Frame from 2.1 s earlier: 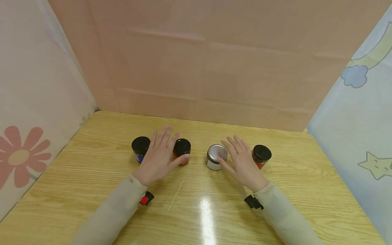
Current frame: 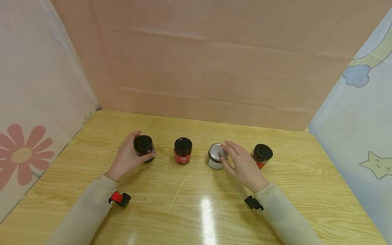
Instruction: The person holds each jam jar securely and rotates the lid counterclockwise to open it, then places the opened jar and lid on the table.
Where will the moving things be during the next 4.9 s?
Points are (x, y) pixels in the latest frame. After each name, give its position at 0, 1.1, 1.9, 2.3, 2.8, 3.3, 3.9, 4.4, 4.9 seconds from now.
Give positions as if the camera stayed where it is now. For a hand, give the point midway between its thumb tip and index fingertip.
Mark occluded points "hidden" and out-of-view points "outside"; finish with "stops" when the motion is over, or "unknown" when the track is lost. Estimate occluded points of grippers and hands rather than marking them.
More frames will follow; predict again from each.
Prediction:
glass jam jar with blue label: (145, 150) (145, 150) (145, 150) (146, 150) (148, 149) (151, 152) (162, 157) (175, 164) (185, 166)
black jar lid with white underside: (143, 143) (143, 143) (143, 143) (144, 143) (146, 141) (151, 144) (164, 152) (178, 158) (191, 161)
left hand: (148, 143) (150, 149) (150, 149) (151, 149) (153, 147) (157, 151) (167, 159) (180, 168) (189, 167)

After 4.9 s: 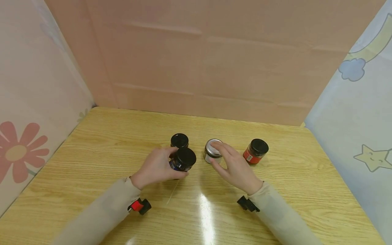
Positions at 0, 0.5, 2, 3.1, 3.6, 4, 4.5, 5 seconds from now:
glass jam jar with blue label: (181, 162) (190, 162) (198, 165) stops
black jar lid with white underside: (186, 157) (195, 157) (204, 161) stops
left hand: (185, 163) (194, 168) (199, 172) (204, 173) (204, 172) (204, 175) (204, 173) (206, 171)
right hand: (213, 154) (208, 155) (202, 161) stops

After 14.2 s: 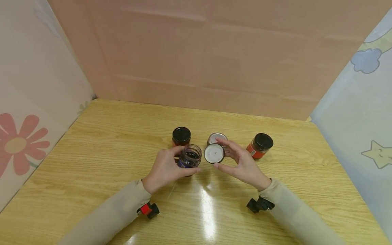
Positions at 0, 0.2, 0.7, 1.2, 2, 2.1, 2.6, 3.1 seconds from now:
glass jam jar with blue label: (190, 157) (189, 158) (187, 157) (187, 157) (180, 157) (178, 157) (167, 154) (157, 150)
black jar lid with white underside: (214, 154) (214, 155) (213, 155) (212, 155) (208, 157) (206, 158) (199, 159) (186, 158)
left hand: (197, 161) (197, 161) (195, 161) (194, 161) (188, 161) (187, 160) (174, 157) (163, 151)
right hand: (218, 154) (217, 156) (217, 157) (217, 157) (212, 159) (210, 160) (201, 161) (187, 161)

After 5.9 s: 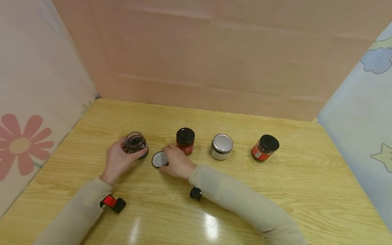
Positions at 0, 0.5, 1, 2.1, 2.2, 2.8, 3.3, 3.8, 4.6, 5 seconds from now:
left hand: (141, 144) (140, 145) (139, 143) (140, 135) (141, 135) (154, 136) (165, 137) (174, 138) (183, 142) (185, 142)
right hand: (161, 161) (161, 162) (160, 162) (162, 161) (162, 161) (175, 158) (189, 157) (196, 154) (202, 153) (205, 153)

